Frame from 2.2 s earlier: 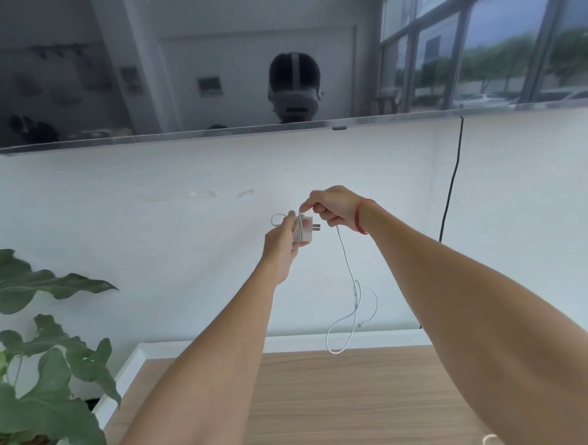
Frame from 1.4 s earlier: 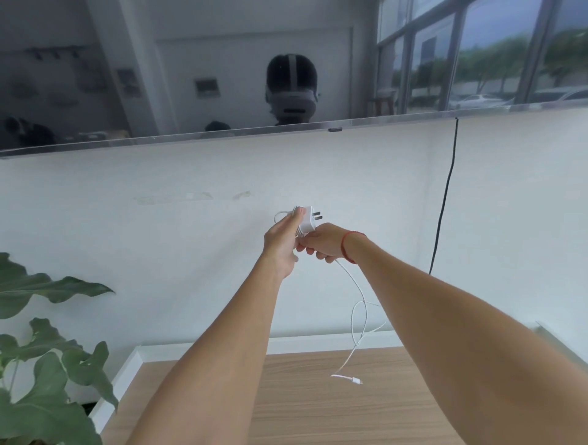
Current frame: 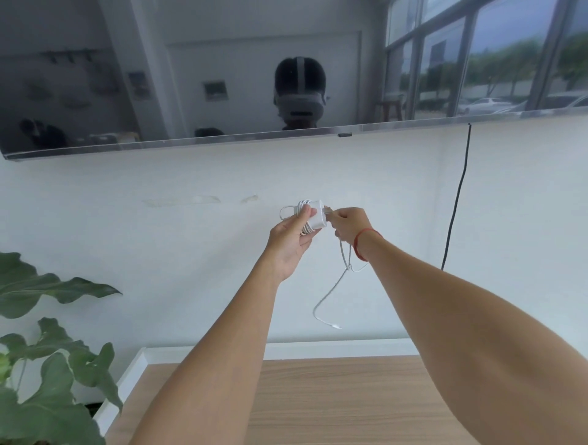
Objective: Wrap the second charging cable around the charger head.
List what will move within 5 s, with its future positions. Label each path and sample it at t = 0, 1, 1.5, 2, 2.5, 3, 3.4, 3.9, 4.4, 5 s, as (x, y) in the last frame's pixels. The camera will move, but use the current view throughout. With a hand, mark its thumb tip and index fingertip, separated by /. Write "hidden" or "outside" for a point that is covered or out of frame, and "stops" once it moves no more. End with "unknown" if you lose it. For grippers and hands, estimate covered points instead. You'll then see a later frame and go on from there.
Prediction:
white charger with tightly coiled cable: (311, 217) (303, 234) (301, 219) (284, 219) (274, 228) (283, 232) (266, 237) (300, 234) (293, 235) (293, 224)
left hand: (309, 209)/(317, 214) (314, 231)/(313, 233) (298, 213)/(303, 220) (290, 211)/(290, 216) (281, 221)/(281, 224) (289, 224)/(289, 228) (273, 229)/(274, 233) (303, 224)/(309, 231) (295, 226)/(299, 232) (299, 217)/(300, 224)
right hand: (324, 211)/(338, 224) (318, 204)/(306, 212) (318, 237)/(325, 243) (310, 266)/(337, 273) (355, 261)/(349, 272) (322, 306)/(341, 296) (349, 284)/(359, 292) (316, 219)/(307, 234) (294, 255)/(295, 263) (299, 204)/(305, 218)

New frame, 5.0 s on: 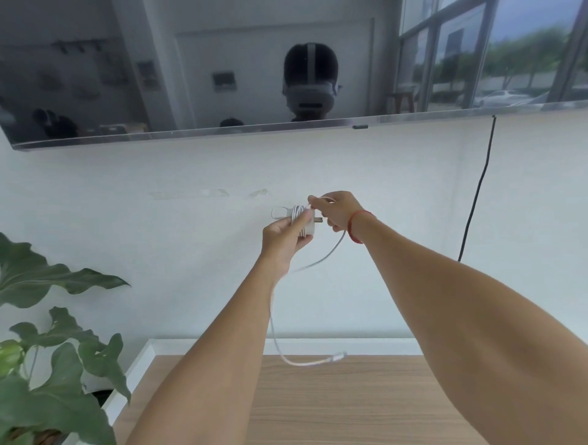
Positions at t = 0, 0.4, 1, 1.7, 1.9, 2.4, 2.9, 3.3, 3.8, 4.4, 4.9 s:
white charger with tightly coiled cable: (303, 220) (305, 214) (307, 223) (288, 241) (300, 228) (294, 237) (294, 359) (302, 403) stops
left hand: (310, 213)/(311, 220) (310, 206)/(313, 215) (314, 216)/(315, 220) (294, 229)/(296, 237) (306, 222)/(308, 227) (300, 229)/(301, 235) (305, 355)/(307, 365) (305, 390)/(311, 406) (293, 394)/(297, 406) (299, 405)/(303, 402) (297, 404)/(303, 401)
right hand: (310, 199)/(315, 214) (313, 232)/(305, 245) (311, 200)/(319, 216) (309, 218)/(307, 230) (304, 205)/(312, 221) (304, 252)/(300, 261) (305, 372)/(307, 380) (305, 409)/(312, 405) (311, 408)/(314, 415) (313, 415)/(307, 419) (306, 410)/(308, 402)

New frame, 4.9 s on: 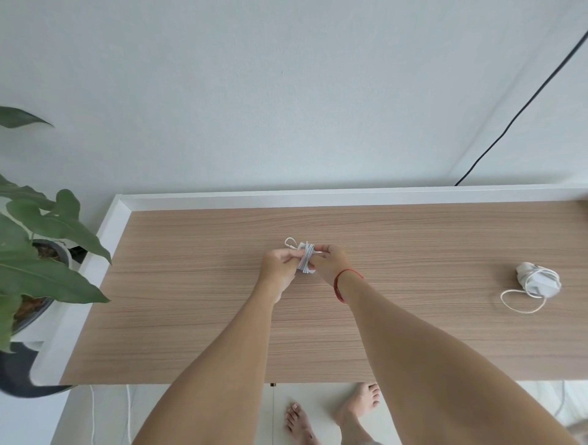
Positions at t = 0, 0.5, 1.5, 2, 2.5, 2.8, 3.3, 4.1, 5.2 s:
white charger with tightly coiled cable: (306, 258) (306, 259) (306, 258) (307, 256) (305, 253) (306, 251) (304, 250) (303, 251) (316, 252)
left hand: (301, 256)/(308, 253) (299, 257)/(308, 254) (289, 257)/(292, 257) (306, 266)/(302, 256) (298, 255)/(294, 252) (301, 247)/(298, 250) (288, 261)/(288, 253) (284, 255)/(284, 268) (310, 242)/(314, 257)
right hand: (311, 260)/(311, 252) (298, 249)/(309, 264) (301, 250)/(309, 248) (299, 252)/(311, 257) (306, 249)/(303, 242) (308, 243)/(308, 253) (310, 242)/(307, 249) (312, 245)/(312, 259) (323, 245)/(319, 249)

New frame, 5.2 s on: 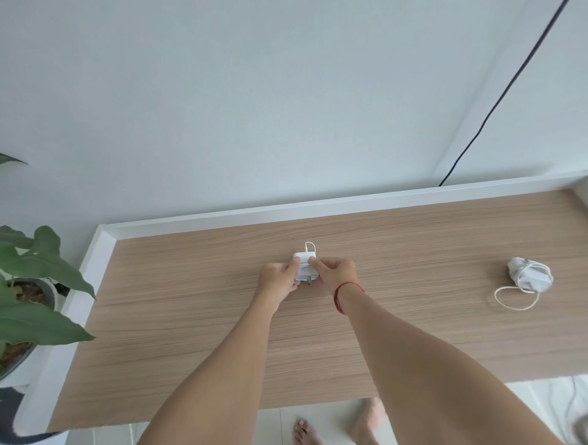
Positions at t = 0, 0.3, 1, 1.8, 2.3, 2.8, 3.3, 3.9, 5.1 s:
white charger with tightly coiled cable: (305, 266) (378, 253) (484, 258) (485, 263) (480, 259) (477, 258) (479, 258) (479, 261) (479, 267)
left hand: (298, 257)/(303, 272) (370, 243)/(375, 261) (480, 246)/(476, 265) (506, 294)/(491, 268) (464, 259)/(468, 263) (462, 268)/(465, 261) (467, 272)/(465, 261) (472, 271)/(475, 253) (463, 270)/(477, 261)
right hand: (311, 258)/(308, 263) (387, 246)/(382, 247) (498, 253)/(490, 264) (498, 255)/(491, 267) (494, 266)/(486, 270) (502, 264)/(486, 266) (503, 265)/(483, 265) (497, 271)/(485, 266) (500, 261)/(488, 266)

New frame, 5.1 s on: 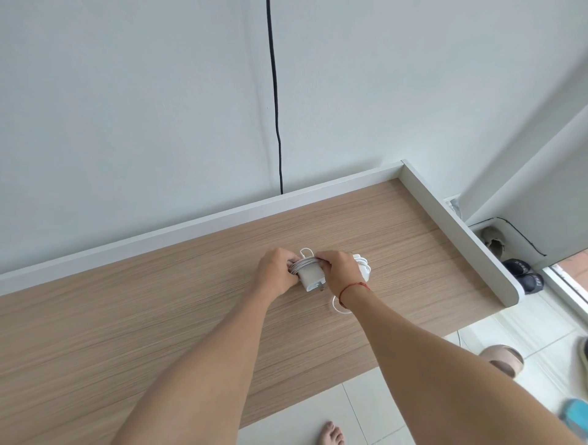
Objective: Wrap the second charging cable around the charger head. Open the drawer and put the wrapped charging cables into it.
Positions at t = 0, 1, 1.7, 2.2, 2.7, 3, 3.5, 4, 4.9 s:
white drawer with wooden front: hidden hidden hidden (248, 393) (248, 393) (248, 393) (239, 396) (252, 410) (238, 416)
left hand: (294, 279)/(306, 267) (308, 294)/(296, 261) (301, 299)/(287, 255) (269, 295)/(250, 270) outside/(175, 415) outside (179, 443)/(198, 429) outside outside
right hand: (325, 263)/(317, 270) (324, 272)/(311, 266) (328, 278)/(314, 260) (293, 273)/(298, 256) (216, 428)/(224, 402) outside (273, 414)/(263, 406) (287, 440)/(275, 431) outside

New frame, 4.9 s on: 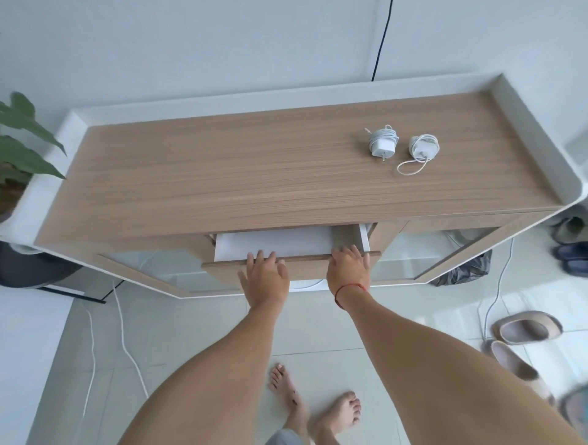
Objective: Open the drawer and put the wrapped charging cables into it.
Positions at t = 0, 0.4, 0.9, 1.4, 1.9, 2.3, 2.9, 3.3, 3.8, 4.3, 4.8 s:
white charger with tightly coiled cable: (383, 143) (383, 143) (383, 143) (387, 143) (368, 155) (296, 220) (276, 262) (280, 275) (276, 281) (273, 246) hidden
white charger with loose cable loop: (424, 148) (424, 148) (424, 148) (422, 136) (417, 134) (335, 204) (301, 234) (295, 241) (300, 237) (300, 237) hidden
white drawer with wooden front: (292, 258) (296, 275) (307, 285) (307, 285) (307, 285) (307, 285) (307, 285) (307, 285) (307, 285) (293, 261) (287, 238)
left hand: (277, 261)/(272, 251) (300, 238)/(298, 246) (371, 149)/(357, 144) (395, 156)/(392, 134) (376, 171)/(369, 159) (310, 238)/(298, 227) (285, 276)/(279, 265) (289, 291)/(283, 268) (282, 287)/(273, 265) (266, 244)/(263, 235) (262, 208)/(259, 196)
right hand: (338, 257)/(332, 257) (349, 239)/(347, 243) (421, 149)/(427, 147) (407, 149)/(419, 136) (395, 153)/(405, 140) (318, 219)/(322, 201) (304, 253)/(311, 239) (307, 275)/(309, 256) (298, 316)/(303, 267) (307, 262)/(304, 225) (302, 227)/(304, 189)

